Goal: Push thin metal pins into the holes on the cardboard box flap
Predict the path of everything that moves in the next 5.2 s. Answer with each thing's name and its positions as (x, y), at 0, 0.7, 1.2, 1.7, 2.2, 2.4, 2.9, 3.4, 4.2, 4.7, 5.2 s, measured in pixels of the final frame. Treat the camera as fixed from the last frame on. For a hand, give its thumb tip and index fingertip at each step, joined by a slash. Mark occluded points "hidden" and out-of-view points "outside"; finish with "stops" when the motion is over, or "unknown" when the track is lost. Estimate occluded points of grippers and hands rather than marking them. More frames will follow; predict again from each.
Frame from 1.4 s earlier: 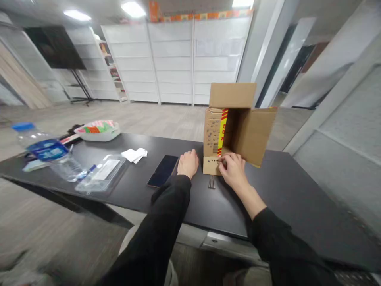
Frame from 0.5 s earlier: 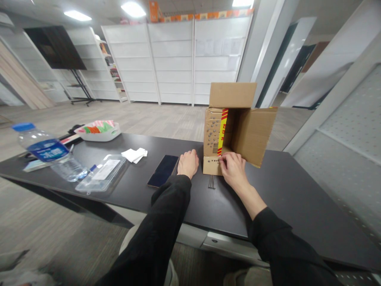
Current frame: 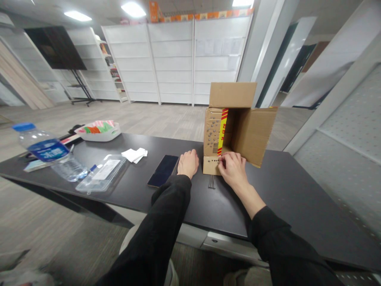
thin dark metal pin: (218, 161) (218, 161) (217, 161) (217, 161) (217, 161) (217, 161) (217, 160) (218, 160) (218, 172) (215, 182) (215, 182)
right hand: (222, 162)/(220, 161) (221, 161)/(220, 161) (221, 161)/(220, 161) (221, 161)/(221, 162) (219, 162)/(218, 163) (219, 163)/(218, 163) (221, 160)/(220, 161) (220, 160)/(219, 162) (222, 178)/(219, 179) (221, 188)/(218, 190) (220, 189)/(216, 191)

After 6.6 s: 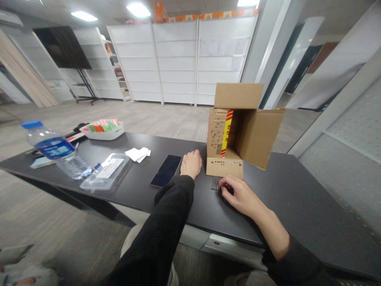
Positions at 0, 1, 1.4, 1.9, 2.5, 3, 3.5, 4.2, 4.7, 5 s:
right hand: (225, 189)/(221, 189) (226, 164)/(225, 162) stops

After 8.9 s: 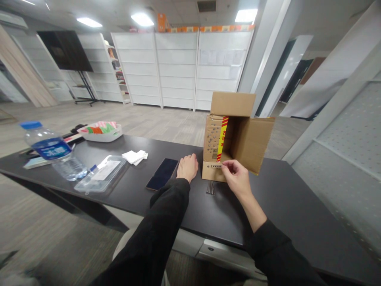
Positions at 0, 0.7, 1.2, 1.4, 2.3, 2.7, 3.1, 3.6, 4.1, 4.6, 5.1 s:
thin dark metal pin: (221, 164) (217, 180) (215, 189) stops
right hand: (222, 165)/(222, 165) (222, 188)/(219, 190) (220, 194)/(217, 195) (220, 194)/(216, 196) (220, 195)/(216, 196) (220, 194)/(217, 194) (228, 177)/(226, 177) (228, 164)/(225, 162) (226, 167)/(223, 165) (224, 168)/(222, 168) (224, 168)/(221, 168)

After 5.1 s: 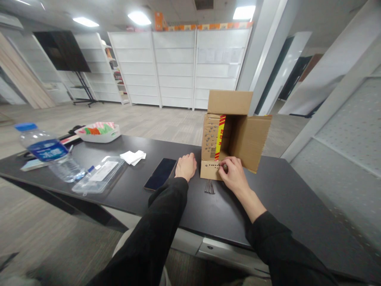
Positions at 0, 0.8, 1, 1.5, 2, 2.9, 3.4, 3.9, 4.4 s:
right hand: (222, 167)/(220, 167) (221, 167)/(220, 166) (221, 167)/(220, 165) (221, 167)/(220, 166) (221, 167)/(220, 166) (221, 167)/(221, 164) (221, 166)/(220, 166) (222, 163)/(222, 164) (227, 163)/(228, 164)

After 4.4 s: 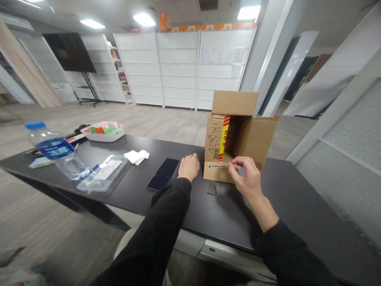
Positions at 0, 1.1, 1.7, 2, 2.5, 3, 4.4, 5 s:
thin dark metal pin: (229, 164) (219, 190) stops
right hand: (232, 164)/(232, 166) (225, 195)/(223, 196) (222, 195)/(221, 197) (223, 196)/(220, 198) (222, 195)/(220, 197) (227, 177)/(226, 177) (226, 168)/(228, 168) (225, 167)/(227, 168)

